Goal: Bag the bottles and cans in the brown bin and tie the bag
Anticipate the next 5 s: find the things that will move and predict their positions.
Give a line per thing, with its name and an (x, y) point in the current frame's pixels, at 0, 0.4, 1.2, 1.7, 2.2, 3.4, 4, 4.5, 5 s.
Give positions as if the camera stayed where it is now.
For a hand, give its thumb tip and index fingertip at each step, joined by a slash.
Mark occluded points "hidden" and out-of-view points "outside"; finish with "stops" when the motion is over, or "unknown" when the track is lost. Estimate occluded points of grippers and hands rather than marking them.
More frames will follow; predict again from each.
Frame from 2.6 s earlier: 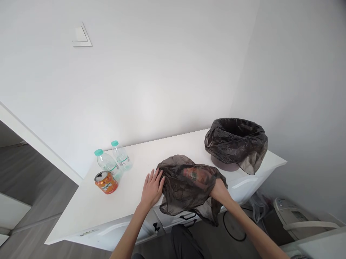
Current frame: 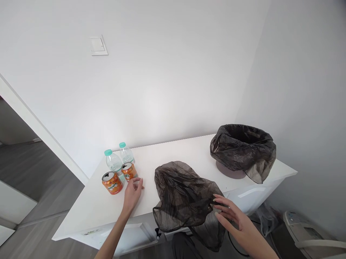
loose black plastic bag: (185, 199) (186, 199) (167, 217) (176, 194) (181, 201) (179, 195) (171, 188) (176, 184) (185, 193)
left hand: (144, 180)/(141, 180) (156, 184)/(153, 182) (145, 207)/(146, 197) (139, 198)/(138, 187) (167, 189)/(167, 178) (158, 212)/(166, 199) (148, 204)/(150, 193) (145, 179)/(145, 165) (178, 190)/(179, 176)
right hand: (218, 210)/(213, 197) (212, 240)/(206, 233) (175, 183)/(170, 176) (199, 163)/(195, 158) (212, 175)/(210, 171) (211, 180)/(218, 190) (208, 188)/(207, 190) (206, 179)/(207, 181) (209, 194)/(210, 191)

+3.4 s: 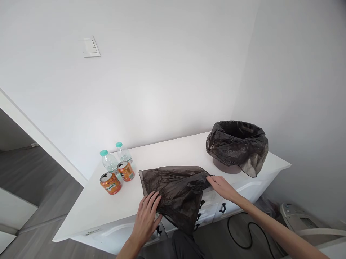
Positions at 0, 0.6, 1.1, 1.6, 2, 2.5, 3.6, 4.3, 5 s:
loose black plastic bag: (176, 193) (169, 186) (174, 182) (182, 191) (181, 201) (171, 184) (172, 185) (166, 187) (167, 186)
left hand: (156, 210)/(163, 197) (146, 203)/(148, 192) (142, 178)/(140, 164) (175, 188)/(176, 174) (181, 193)/(184, 179) unknown
right hand: (207, 176)/(214, 186) (204, 184)/(203, 186) (202, 176)/(204, 178) (204, 190)/(206, 187) (199, 225)/(190, 197) (174, 167)/(173, 166) (176, 174)/(174, 175) (168, 180)/(165, 173) (172, 180)/(169, 172)

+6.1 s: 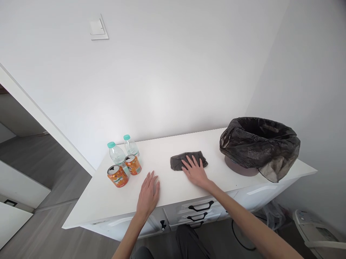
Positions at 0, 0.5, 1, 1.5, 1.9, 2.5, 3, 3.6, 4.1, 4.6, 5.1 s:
loose black plastic bag: (188, 160) (198, 147) stops
right hand: (182, 169)/(181, 162) (195, 151)/(193, 146) (195, 156)/(193, 148) (191, 173)/(189, 163) (192, 176)/(189, 168) (195, 175)/(191, 168) (196, 175)/(192, 168) stops

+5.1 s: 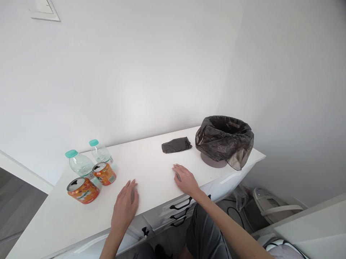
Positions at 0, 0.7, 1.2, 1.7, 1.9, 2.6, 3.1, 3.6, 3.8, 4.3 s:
brown bin with black liner: (224, 141) (224, 141) (224, 141) (223, 141) (214, 143) (162, 163) stops
left hand: (137, 192)/(138, 185) (136, 192)/(137, 185) (135, 193)/(136, 186) (135, 193)/(136, 185) (134, 193)/(136, 185) (134, 193)/(137, 186) (134, 193)/(137, 187) (134, 193)/(137, 188) (135, 194)/(137, 188) (102, 151)/(99, 140)
right hand: (177, 175)/(172, 169) (177, 175)/(171, 169) (207, 141)/(202, 130) (215, 136)/(215, 134) (209, 138)/(208, 136) (164, 169)/(159, 167) (201, 154)/(199, 152) (196, 160)/(194, 161) stops

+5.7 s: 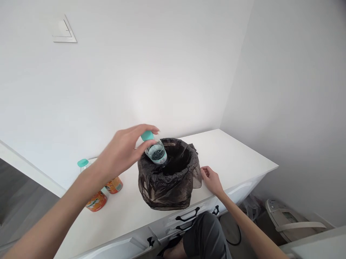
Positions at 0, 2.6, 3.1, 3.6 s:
clear bottle with teal cap: (155, 149) (160, 165) hidden hidden
clear bottle with teal cap: (86, 170) (164, 143) hidden hidden
brown bin with black liner: (169, 173) (169, 173) (171, 164) (171, 171)
left hand: (162, 140)/(161, 135) (161, 140)/(164, 131) (177, 173)/(179, 163) (142, 176)/(146, 162)

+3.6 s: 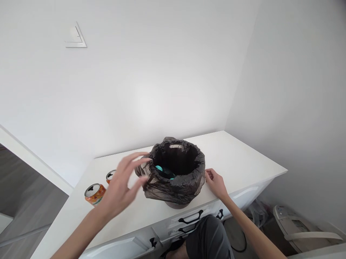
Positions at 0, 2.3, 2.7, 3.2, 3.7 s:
orange soda can: (96, 195) (156, 147) (173, 164) stops
left hand: (146, 176)/(150, 162) (162, 155)/(157, 128) (173, 158)/(168, 135) (129, 188)/(124, 179) (124, 195)/(120, 186)

